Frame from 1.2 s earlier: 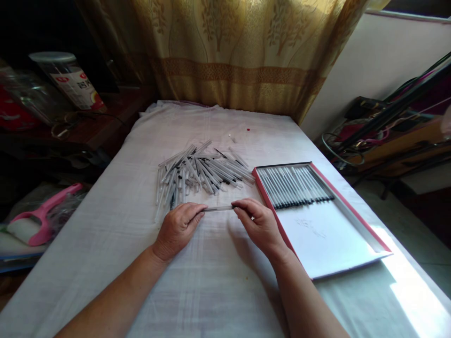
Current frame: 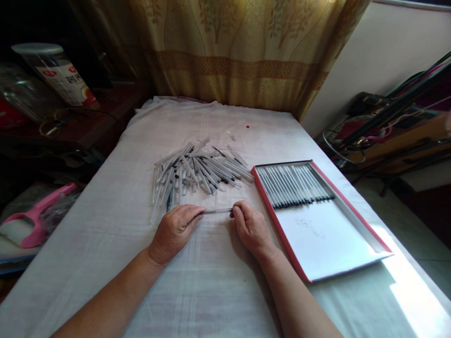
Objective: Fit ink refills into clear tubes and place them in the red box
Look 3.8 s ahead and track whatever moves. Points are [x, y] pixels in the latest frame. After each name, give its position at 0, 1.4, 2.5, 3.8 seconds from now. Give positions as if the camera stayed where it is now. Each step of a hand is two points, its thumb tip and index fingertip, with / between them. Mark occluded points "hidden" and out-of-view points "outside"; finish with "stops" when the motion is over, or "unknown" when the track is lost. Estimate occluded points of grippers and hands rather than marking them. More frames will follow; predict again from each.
left hand: [201, 217]/[206, 210] [198, 213]/[196, 211] [196, 210]/[196, 203] [190, 203]/[192, 195]
right hand: [235, 207]/[233, 216] [236, 210]/[235, 214] [227, 215]/[223, 213] [236, 212]/[230, 207]

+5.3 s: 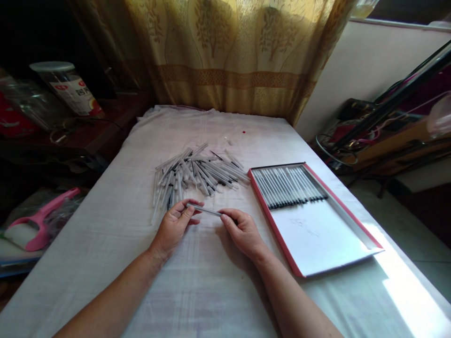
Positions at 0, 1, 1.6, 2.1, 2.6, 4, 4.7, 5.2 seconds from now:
clear pen with black end: [206, 211] [304, 181] hidden hidden hidden hidden hidden hidden
clear pen tube: hidden hidden hidden [218, 180] [190, 199] [175, 192] stops
left hand: [198, 206]/[198, 203] [198, 206]/[197, 199] [197, 208]/[198, 203] [196, 208]/[199, 205] [180, 204]/[182, 196] [171, 199]/[174, 193] stops
right hand: [222, 215]/[215, 214] [303, 189]/[299, 187] [233, 182]/[231, 183] [224, 182]/[223, 183] [207, 196]/[204, 196] [194, 192]/[193, 190] [210, 187]/[209, 186] [217, 180]/[219, 183]

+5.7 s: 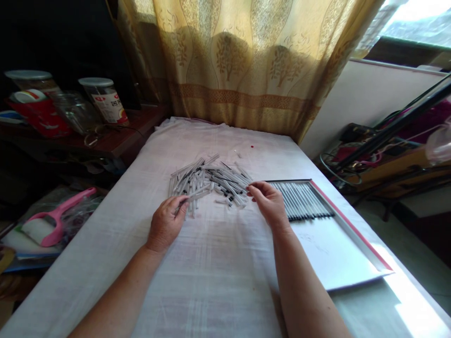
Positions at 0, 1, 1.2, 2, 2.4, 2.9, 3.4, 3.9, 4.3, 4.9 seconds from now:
clear pen tube: [195, 195] [199, 203] [204, 204] [203, 202] [203, 204] [215, 214] stops
black ink refill: [237, 185] [233, 194] [215, 200] hidden hidden hidden hidden hidden hidden hidden
small black end cap: hidden hidden hidden hidden [232, 197] [238, 209] [235, 211] [234, 213] [235, 219] [234, 217]
left hand: [186, 203]/[189, 198] [193, 207]/[195, 202] [198, 211]/[200, 205] [196, 209]/[199, 204] [198, 210]/[199, 206] [207, 219]/[210, 214] stops
right hand: [249, 187]/[248, 187] [249, 187]/[248, 188] [231, 198]/[227, 196] [234, 199]/[228, 196] [235, 200]/[231, 198] [238, 213]/[236, 207] [236, 215]/[233, 209] [234, 216]/[232, 211] [236, 217]/[236, 227] [235, 218]/[233, 222]

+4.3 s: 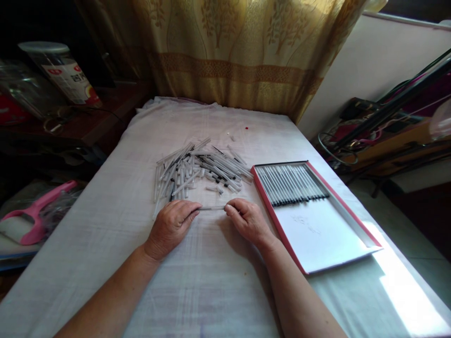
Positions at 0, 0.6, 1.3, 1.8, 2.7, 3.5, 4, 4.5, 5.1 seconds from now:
clear pen tube: [209, 207] [207, 206] [208, 207] [210, 206] [241, 185] [225, 197] [220, 208] [218, 208] [317, 170]
left hand: [197, 212]/[202, 207] [196, 210]/[200, 206] [197, 210]/[199, 205] [200, 211]/[198, 206] [208, 191]/[210, 183] [201, 200]/[200, 197] [205, 210]/[208, 206] [204, 211]/[208, 207] [204, 209]/[209, 200]
right hand: [226, 205]/[226, 215] [225, 206]/[223, 210] [226, 207]/[224, 208] [230, 204]/[227, 203] [258, 187]/[256, 189] [250, 192]/[246, 195] [234, 207]/[229, 207] [233, 207]/[227, 210] [325, 177]/[324, 178]

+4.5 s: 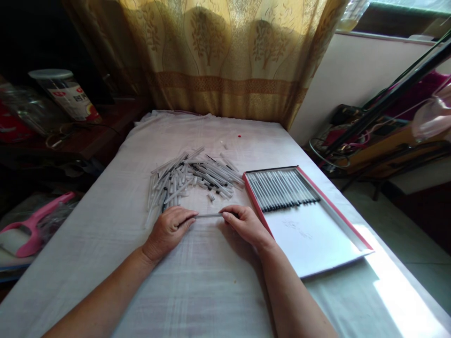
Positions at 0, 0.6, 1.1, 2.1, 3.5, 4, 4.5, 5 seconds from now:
clear pen tube: [208, 215] [305, 175] [299, 184] hidden hidden hidden hidden hidden
clear pen tube: hidden hidden hidden [226, 193] [190, 198] [189, 197] [192, 199] [193, 200]
black ink refill: hidden hidden hidden hidden hidden [222, 190] [231, 189] [237, 191]
left hand: [194, 219]/[198, 215] [195, 217]/[200, 207] [194, 214]/[199, 209] [193, 219]/[201, 216] [184, 209]/[189, 198] [181, 207]/[187, 196] [182, 207]/[187, 199] [180, 207]/[186, 200]
right hand: [223, 214]/[217, 217] [312, 182]/[312, 183] [298, 189]/[298, 189] [230, 196]/[230, 196] [233, 197]/[232, 197] [227, 196]/[226, 194] [237, 193]/[237, 192] [264, 183]/[264, 185]

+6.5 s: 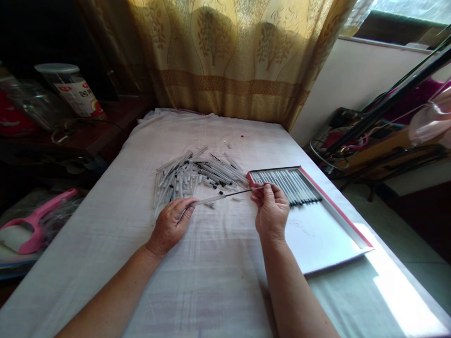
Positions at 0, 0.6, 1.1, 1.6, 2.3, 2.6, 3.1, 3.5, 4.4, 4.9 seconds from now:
clear pen tube: [204, 201] [199, 198] [202, 201] [206, 205] [207, 205] [208, 205] [210, 208] [208, 208] [212, 208] [212, 209]
small black end cap: hidden [227, 188] [224, 190] [226, 198] [224, 197] [224, 199] [226, 205] [224, 206] [229, 203] [230, 203]
left hand: [192, 208]/[198, 201] [193, 208]/[197, 200] [195, 209]/[199, 202] [197, 212]/[202, 205] [198, 212]/[203, 206] [197, 212]/[204, 206] [198, 214]/[204, 209] [198, 214]/[204, 209] [198, 213]/[196, 218] [200, 214]/[195, 217]
right hand: [265, 183]/[264, 186] [228, 191]/[225, 187] [223, 194]/[221, 189] [228, 197]/[226, 195] [226, 199]/[224, 196] [226, 200]/[223, 198] [226, 202]/[225, 210] [226, 205]/[222, 203] [230, 202]/[229, 206] [232, 201]/[231, 205]

